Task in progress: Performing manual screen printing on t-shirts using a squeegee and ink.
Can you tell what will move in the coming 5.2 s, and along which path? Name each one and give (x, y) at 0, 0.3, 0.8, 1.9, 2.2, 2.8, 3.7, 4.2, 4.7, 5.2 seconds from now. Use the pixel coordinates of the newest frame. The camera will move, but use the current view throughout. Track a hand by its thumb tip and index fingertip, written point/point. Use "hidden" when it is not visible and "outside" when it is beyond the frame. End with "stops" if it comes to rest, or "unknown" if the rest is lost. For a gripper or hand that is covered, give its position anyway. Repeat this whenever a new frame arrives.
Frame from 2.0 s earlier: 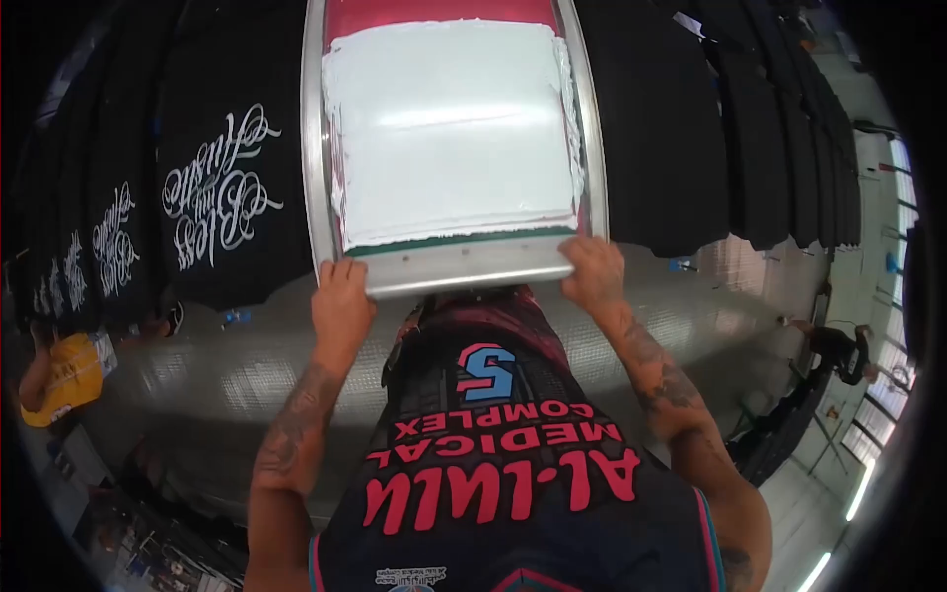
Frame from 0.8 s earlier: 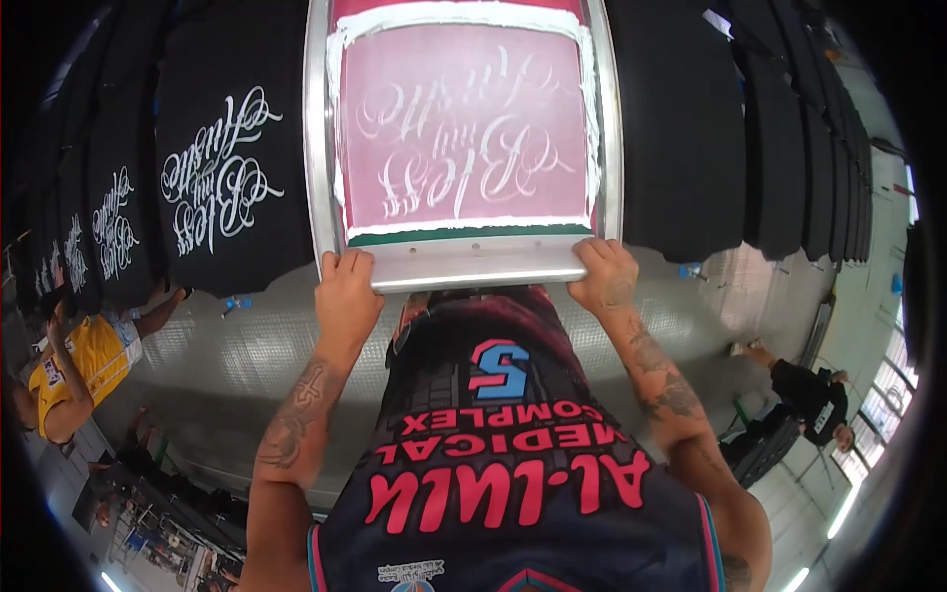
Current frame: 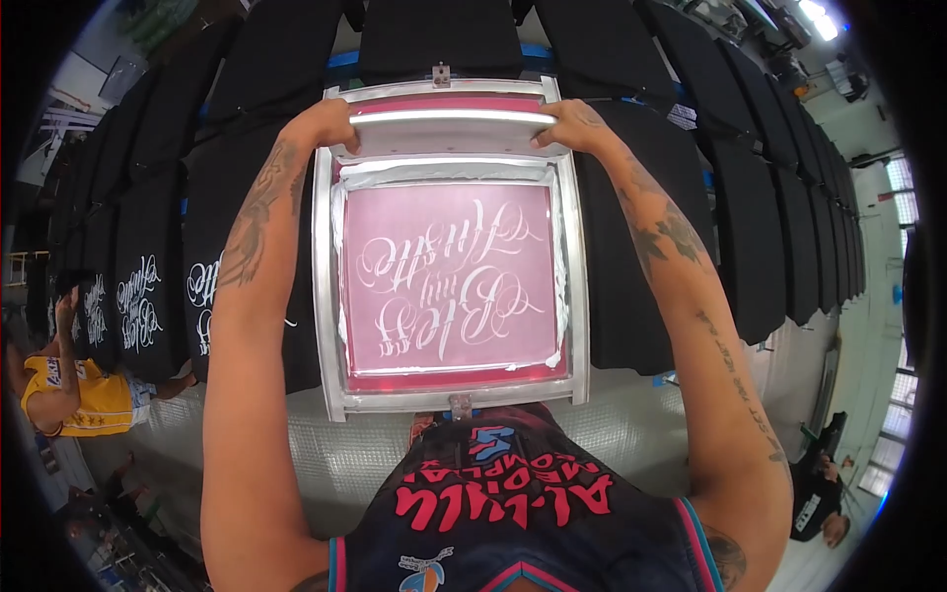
aluminum squeegee with green blade: (451, 132) (439, 147) (441, 136) (482, 345) (574, 240) (667, 264) (715, 247) (720, 254) (649, 183) (678, 299)
aluminum printing screen with pink mesh: (451, 249) (451, 249) (447, 263) (454, 256) (445, 261) (572, 253) (653, 246) (647, 261) (657, 251) (657, 251)
left hand: (352, 155)/(345, 134) (380, 221)/(370, 186) (474, 412)/(474, 417) (467, 411)/(459, 418) (330, 354)/(321, 348) (412, 352)/(414, 353) (540, 314)/(529, 327) (537, 327)/(526, 334) (558, 283)/(528, 266) (605, 313)/(620, 294)
right hand: (540, 148)/(536, 122) (490, 158)/(482, 134) (484, 145)/(477, 128) (518, 354)/(513, 333) (580, 261)/(591, 254) (676, 278)/(666, 260) (723, 248)/(711, 237) (725, 261)/(715, 259) (669, 183)/(663, 161) (726, 300)/(726, 286)

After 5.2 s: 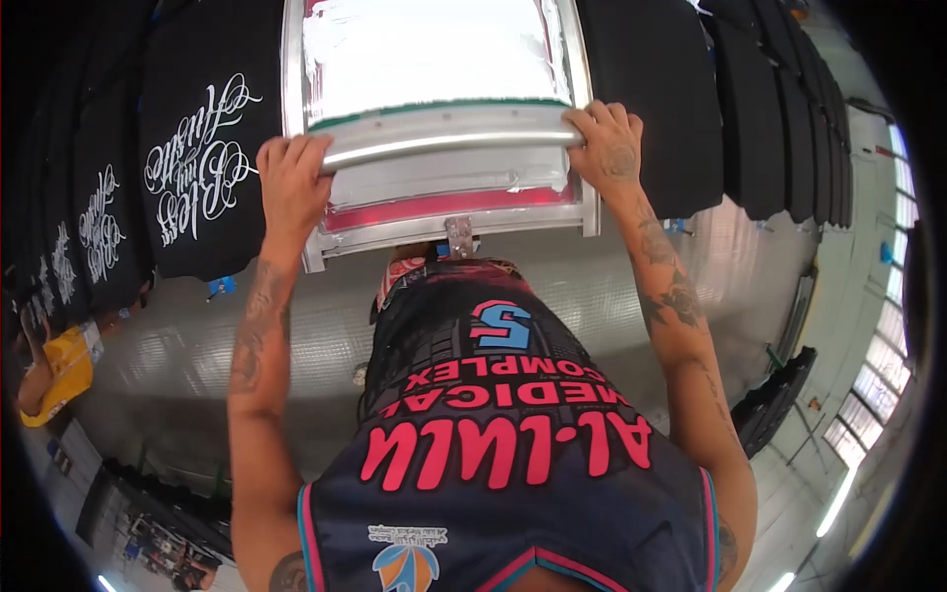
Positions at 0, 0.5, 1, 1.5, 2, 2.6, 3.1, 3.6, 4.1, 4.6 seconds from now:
aluminum squeegee with green blade: (448, 133) (458, 209) (440, 37) (457, 210) (447, 122) (461, 215) (449, 152) outside outside outside
left hand: (320, 167)/(328, 139) (343, 245)/(345, 220) (333, 55)/(327, 44) (337, 237)/(342, 222) (329, 149)/(330, 139) (340, 228)/(342, 216) (334, 179)/(335, 164) outside (383, 143)/(379, 144) (455, 251)/(460, 269)
right hand: (572, 139)/(567, 118) (571, 208)/(560, 189) (542, 44)/(541, 33) (569, 204)/(559, 189) (561, 132)/(555, 113) (569, 204)/(563, 189) (561, 159)/(557, 143) outside outside outside

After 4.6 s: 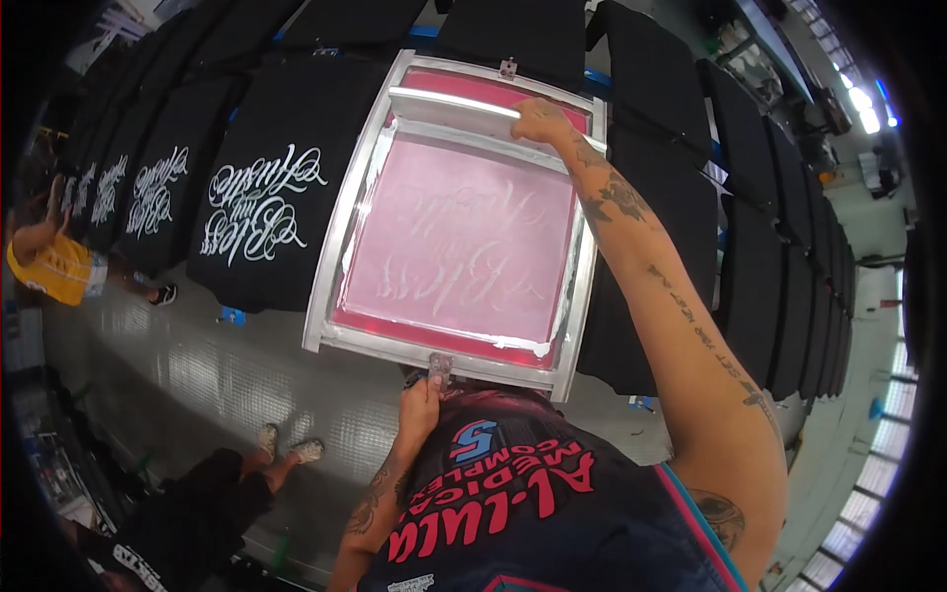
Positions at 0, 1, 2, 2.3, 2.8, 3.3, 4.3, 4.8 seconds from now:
aluminum squeegee with green blade: (491, 123) (479, 236) (443, 342) (455, 289) (477, 207) (444, 352) (489, 121) (499, 118)
left hand: (437, 376)/(438, 392) (444, 375)/(436, 396) (346, 335)/(359, 317) (359, 272)/(365, 260) (379, 196)/(379, 184) (351, 329)/(356, 318) (405, 120)/(408, 99) (447, 383)/(437, 401)
right hand: (519, 132)/(510, 108) (521, 250)/(517, 228) (535, 370)/(534, 355) (545, 322)/(545, 309) (556, 239)/(568, 224) (533, 364)/(538, 352) (557, 145)/(562, 130) (527, 135)/(522, 114)

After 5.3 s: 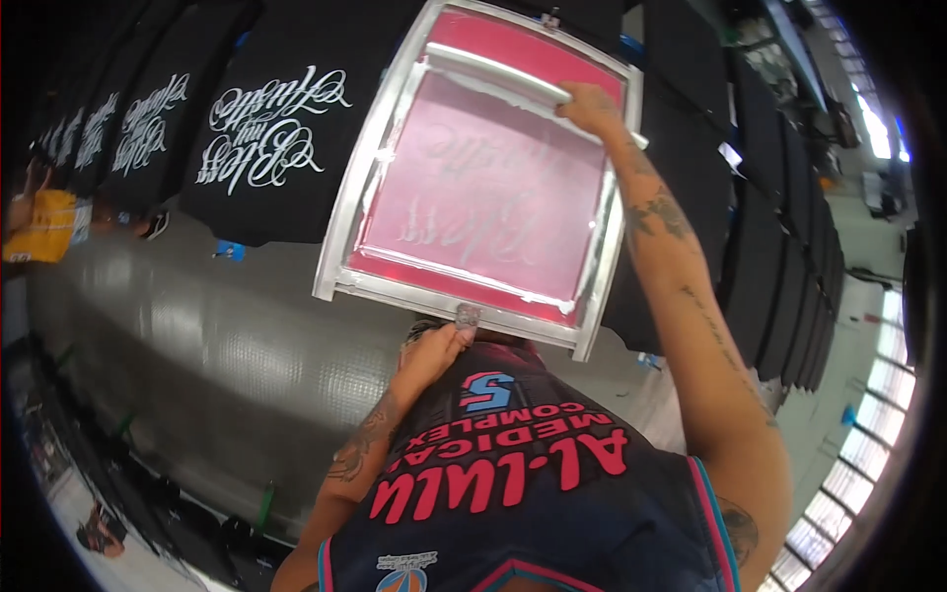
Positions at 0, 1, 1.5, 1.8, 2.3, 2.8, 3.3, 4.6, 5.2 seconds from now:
aluminum squeegee with green blade: (530, 92) (624, 210) (690, 263) (721, 282) (722, 268) (726, 272) (688, 195) (683, 274) (719, 273)
aluminum printing screen with pink mesh: (491, 175) (496, 165) (621, 216) (673, 255) (683, 249) (680, 255) (696, 249) stops
left hand: (468, 331)/(460, 338) (339, 209)/(327, 210) (444, 237)/(434, 247) (545, 267)/(527, 274) (555, 249)/(530, 265) (551, 262)/(531, 274) (604, 220)/(606, 187) (639, 217)/(650, 212) (730, 205)/(736, 209)
right hand: (560, 110)/(560, 88) (624, 223)/(622, 221) (692, 282)/(684, 267) (725, 298)/(716, 284) (728, 275)/(719, 267) (729, 281)/(722, 271) (706, 203)/(702, 186) (707, 319)/(710, 309) (694, 338)/(701, 336)

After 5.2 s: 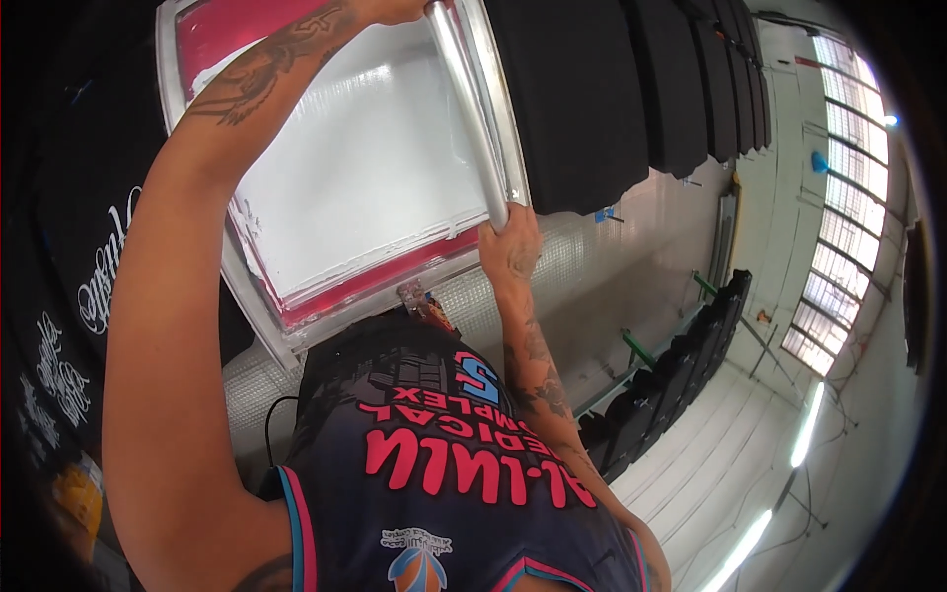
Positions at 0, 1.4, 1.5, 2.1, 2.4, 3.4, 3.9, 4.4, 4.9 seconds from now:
aluminum squeegee with green blade: (471, 111) (322, 105) (248, 227) (349, 97) (354, 152) (357, 138) (405, 271) (369, 187) (374, 185)
left hand: (427, 5)/(446, 2) (370, 258)/(331, 230) (331, 319)/(290, 314) (251, 186)/(257, 147) (247, 214)/(247, 176) (236, 193)/(236, 181) (294, 326)/(295, 312) (251, 240)/(252, 230) (255, 240)/(246, 227)

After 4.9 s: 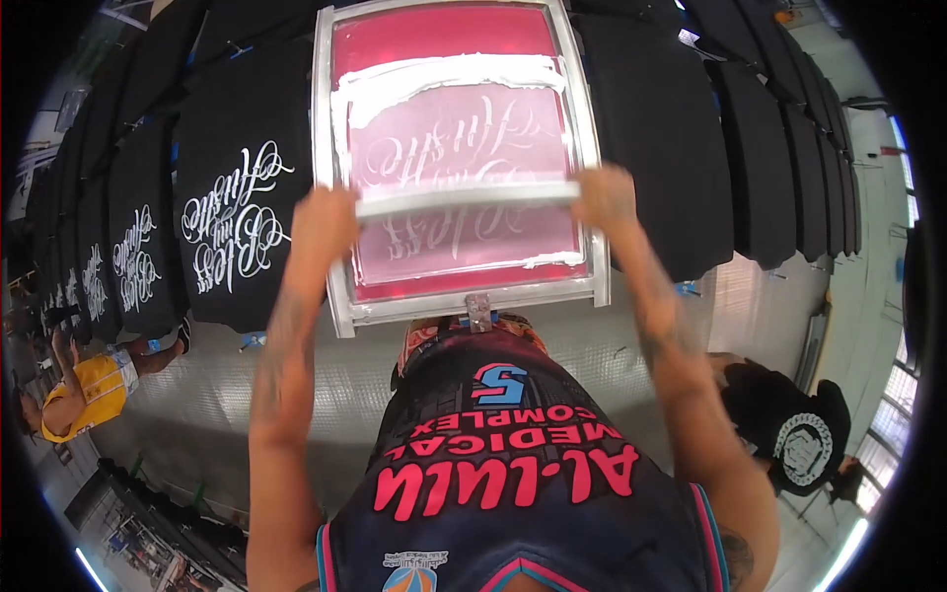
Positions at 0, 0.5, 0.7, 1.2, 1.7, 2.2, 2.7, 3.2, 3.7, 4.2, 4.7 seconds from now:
aluminum squeegee with green blade: (466, 198) (471, 281) (455, 145) (447, 24) (438, 63) (445, 61) (466, 283) (459, 89) (462, 214) (468, 286) (437, 70)
left hand: (354, 215)/(350, 202) (369, 299)/(372, 287) (349, 158)/(348, 154) (348, 53)/(337, 44) (462, 332)/(458, 355) (481, 317)/(485, 338) (498, 314)/(492, 332) (460, 320)/(449, 335) (359, 244)/(366, 220) (369, 315)/(372, 296) (337, 93)/(336, 87)
right hand: (564, 198)/(570, 177) (570, 275)/(569, 261) (548, 147)/(556, 140) (544, 29)/(541, 10) (465, 67)/(461, 51) (474, 66)/(459, 46) (512, 293)/(497, 282) (500, 85)/(483, 71) (557, 208)/(555, 187) (571, 282)/(564, 266) (521, 71)/(528, 59)

